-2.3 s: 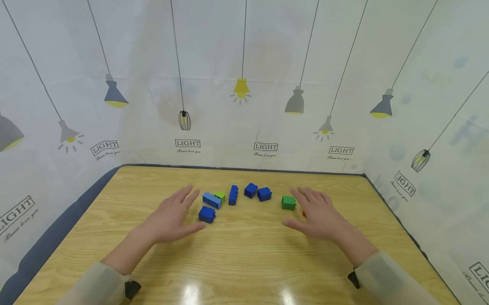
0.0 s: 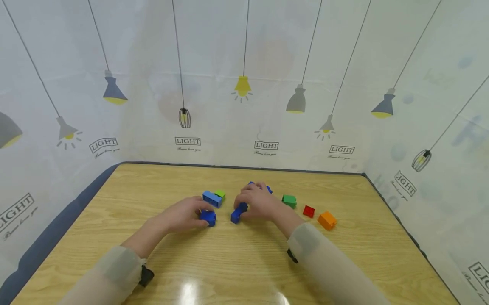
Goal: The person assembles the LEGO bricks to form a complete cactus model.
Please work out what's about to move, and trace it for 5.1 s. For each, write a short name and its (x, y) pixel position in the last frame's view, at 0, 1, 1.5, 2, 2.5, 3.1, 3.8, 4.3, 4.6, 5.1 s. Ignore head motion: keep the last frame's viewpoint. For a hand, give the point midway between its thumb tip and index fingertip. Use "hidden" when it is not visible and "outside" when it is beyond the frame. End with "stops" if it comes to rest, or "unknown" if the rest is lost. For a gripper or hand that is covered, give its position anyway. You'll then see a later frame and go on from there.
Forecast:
dark blue square brick: (209, 218) (223, 219) (234, 226) (247, 234) (251, 234) (252, 237) stops
long dark blue brick: (239, 213) (273, 220) (281, 223) (285, 223) (284, 223) (269, 227) (260, 229) stops
left hand: (214, 215) (227, 217) (235, 223) (247, 232) stops
right hand: (239, 210) (268, 218) (274, 218) (275, 215) (275, 215) (265, 220) (255, 225) stops

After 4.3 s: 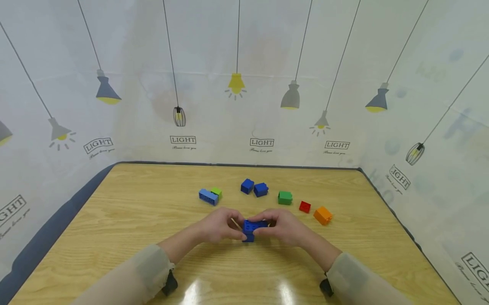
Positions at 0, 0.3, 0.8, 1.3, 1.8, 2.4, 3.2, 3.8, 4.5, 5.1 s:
left hand: (247, 229) (246, 229) (247, 229) (247, 223) (247, 225) (247, 225) (247, 225) (247, 224) (245, 218) (215, 184)

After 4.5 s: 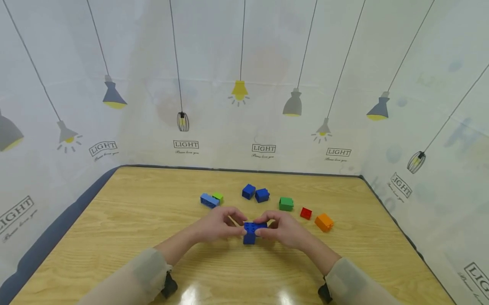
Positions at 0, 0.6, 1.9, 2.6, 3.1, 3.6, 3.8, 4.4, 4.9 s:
lime green brick: (218, 197) (218, 197) (227, 194) (243, 216) (249, 222) stops
left hand: (246, 223) (217, 188) (233, 192) (245, 213) (250, 221) stops

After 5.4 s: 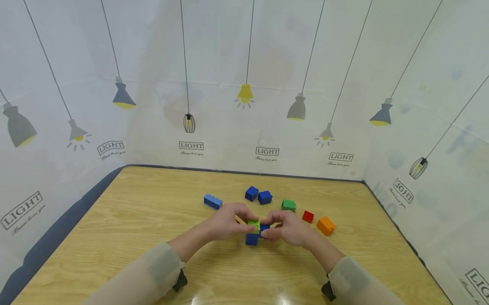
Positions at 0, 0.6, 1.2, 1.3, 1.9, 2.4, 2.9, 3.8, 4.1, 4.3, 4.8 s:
long light blue brick: (212, 202) (212, 202) (212, 202) (212, 202) (212, 202) (218, 202) (217, 202) (228, 206) (235, 208) (240, 210) (251, 218)
left hand: (257, 222) (257, 222) (248, 216) (242, 211) (215, 192) (218, 193) (218, 199) (234, 206) (241, 208) (246, 209) (257, 217)

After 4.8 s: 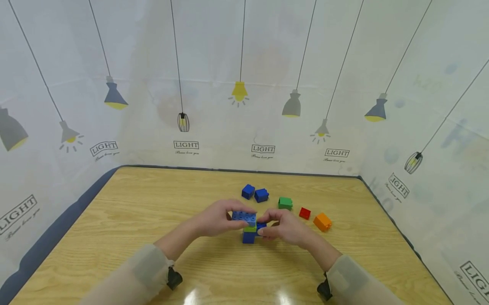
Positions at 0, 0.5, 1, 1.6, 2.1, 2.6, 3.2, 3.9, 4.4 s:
left hand: (253, 216) (255, 215) (255, 217) (254, 217) (255, 217) (254, 217) (254, 217) (244, 195) (241, 186)

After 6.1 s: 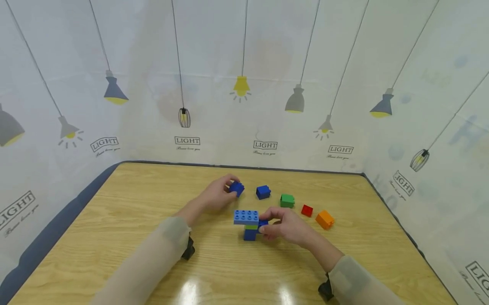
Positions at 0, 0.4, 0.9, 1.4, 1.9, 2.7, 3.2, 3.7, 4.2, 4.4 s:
dark blue square brick: (237, 189) (232, 186) (233, 195) (232, 204) (234, 207) stops
left hand: (240, 186) (233, 184) (237, 192) (237, 201) (240, 205) stops

